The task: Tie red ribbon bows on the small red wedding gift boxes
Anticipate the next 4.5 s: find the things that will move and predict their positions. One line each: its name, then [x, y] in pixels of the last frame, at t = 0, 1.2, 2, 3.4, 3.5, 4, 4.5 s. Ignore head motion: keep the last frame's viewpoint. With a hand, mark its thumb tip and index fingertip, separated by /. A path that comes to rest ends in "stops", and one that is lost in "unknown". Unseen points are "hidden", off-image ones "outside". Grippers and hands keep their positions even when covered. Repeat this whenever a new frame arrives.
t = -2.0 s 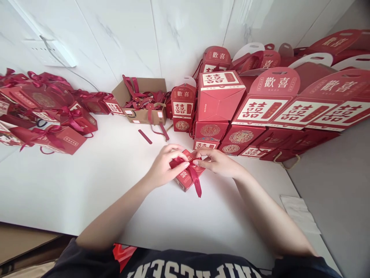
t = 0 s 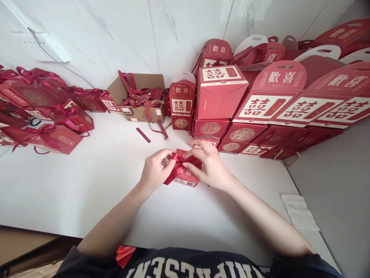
small red gift box with ribbon bow: [186, 170] [187, 170] [181, 170] outside [40, 101] stops
small red gift box with cord handles: [221, 92] [221, 92] [221, 92] [221, 92] [221, 92] [219, 89] [191, 139]
left hand: [174, 158]/[176, 155] [177, 161]/[169, 168] [164, 157]/[161, 138] [72, 104]/[3, 78] [95, 95]/[42, 58] [207, 105]/[203, 58] [182, 170]/[192, 170]
right hand: [187, 163]/[187, 158] [203, 176]/[212, 179] [205, 171]/[202, 169] [221, 166]/[218, 168] [235, 157]/[229, 156] [302, 130]/[295, 132] [267, 138]/[262, 143]

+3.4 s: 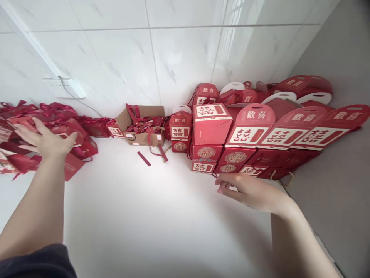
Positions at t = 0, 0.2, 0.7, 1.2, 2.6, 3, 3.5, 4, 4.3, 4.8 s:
small red gift box with ribbon bow: [30, 131] [67, 136] stops
small red gift box with cord handles: [211, 124] [211, 124] [213, 122] [193, 164] [184, 186] [184, 190] [185, 187] [184, 183] [185, 184] [185, 181]
left hand: [88, 134]/[38, 116] [110, 127]/[76, 102] [205, 134]/[199, 100] [186, 194]/[195, 194] [185, 201]/[186, 174] [186, 214]/[183, 184] [182, 212]/[180, 182] [181, 195]/[179, 184] [183, 192]/[184, 171] [128, 127]/[130, 126]
right hand: [222, 189]/[220, 191] [233, 180]/[228, 179] [285, 156]/[281, 157] [257, 163]/[254, 167] [191, 186]/[188, 184] [191, 188]/[188, 191] [194, 185]/[190, 178] [193, 181]/[186, 166] [191, 183]/[184, 183] [205, 176]/[199, 175]

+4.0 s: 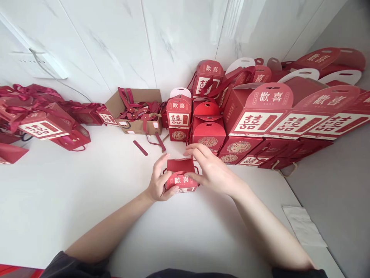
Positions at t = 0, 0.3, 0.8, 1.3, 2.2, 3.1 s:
left hand: [178, 187]/[176, 176] [180, 184]/[181, 163] [118, 114]/[121, 113] [143, 112]/[137, 110] [123, 99]/[124, 93] [141, 107]/[142, 102]
right hand: [191, 173]/[184, 158] [188, 175]/[182, 175] [205, 168]/[198, 167] [207, 165]/[202, 166] [206, 163]/[203, 165] [204, 163]/[204, 166]

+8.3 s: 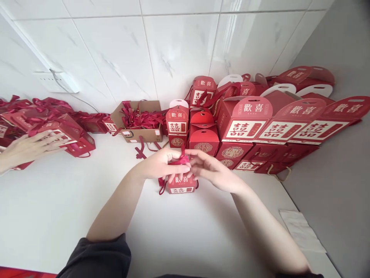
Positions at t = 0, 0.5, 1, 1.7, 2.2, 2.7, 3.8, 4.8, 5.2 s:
long red satin ribbon: [183, 161] [177, 146] [214, 162] [214, 169] [214, 170] hidden [196, 166] [197, 183] [183, 180]
short dark red ribbon piece: hidden hidden [154, 142] [147, 152] [144, 134] [141, 115] hidden hidden hidden
left hand: [191, 170]/[188, 173] [149, 139]/[147, 144] [151, 142]/[148, 139] [149, 158]/[146, 154] unknown
right hand: [193, 170]/[183, 158] [231, 154]/[237, 167] [237, 153]/[241, 163] [232, 157]/[239, 167] [229, 155]/[237, 167] unknown

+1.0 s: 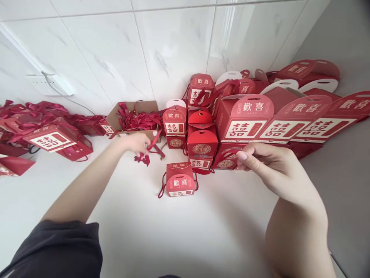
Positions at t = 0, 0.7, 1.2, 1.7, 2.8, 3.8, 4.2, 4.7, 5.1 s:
long red satin ribbon: [213, 166] [213, 173] [213, 174] hidden [195, 172] [195, 191] [181, 186] [185, 184] [164, 177]
short dark red ribbon piece: [151, 144] [146, 154] [142, 136] [138, 116] hidden hidden hidden hidden hidden
left hand: [148, 144]/[146, 141] [148, 160]/[145, 156] unknown
right hand: [237, 157]/[242, 167] [232, 161]/[240, 171] [229, 159]/[237, 171] unknown

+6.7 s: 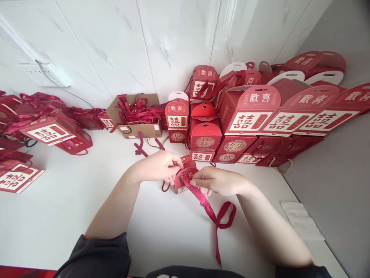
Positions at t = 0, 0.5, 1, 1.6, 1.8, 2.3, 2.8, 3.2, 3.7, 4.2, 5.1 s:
long red satin ribbon: [209, 210] [210, 208] [211, 199] [212, 194] [212, 194] [212, 193] [212, 193] [212, 193] [212, 193] [212, 193] [197, 197]
left hand: [182, 173]/[185, 174] [186, 172]/[185, 178] [185, 150]/[186, 152] [176, 164]/[172, 167] [177, 166]/[172, 168] [176, 166]/[174, 167] [175, 167]/[171, 166] [175, 168]/[175, 168] [177, 169]/[175, 170] [182, 155]/[180, 160] [168, 155]/[169, 151]
right hand: [189, 182]/[202, 194] [191, 175]/[199, 189] [192, 159]/[189, 166] [185, 163]/[184, 171] [185, 161]/[183, 168] [187, 159]/[184, 167] [187, 159]/[184, 166] [186, 160]/[181, 163] [185, 161]/[180, 164] [185, 161]/[179, 164] [205, 173]/[212, 181]

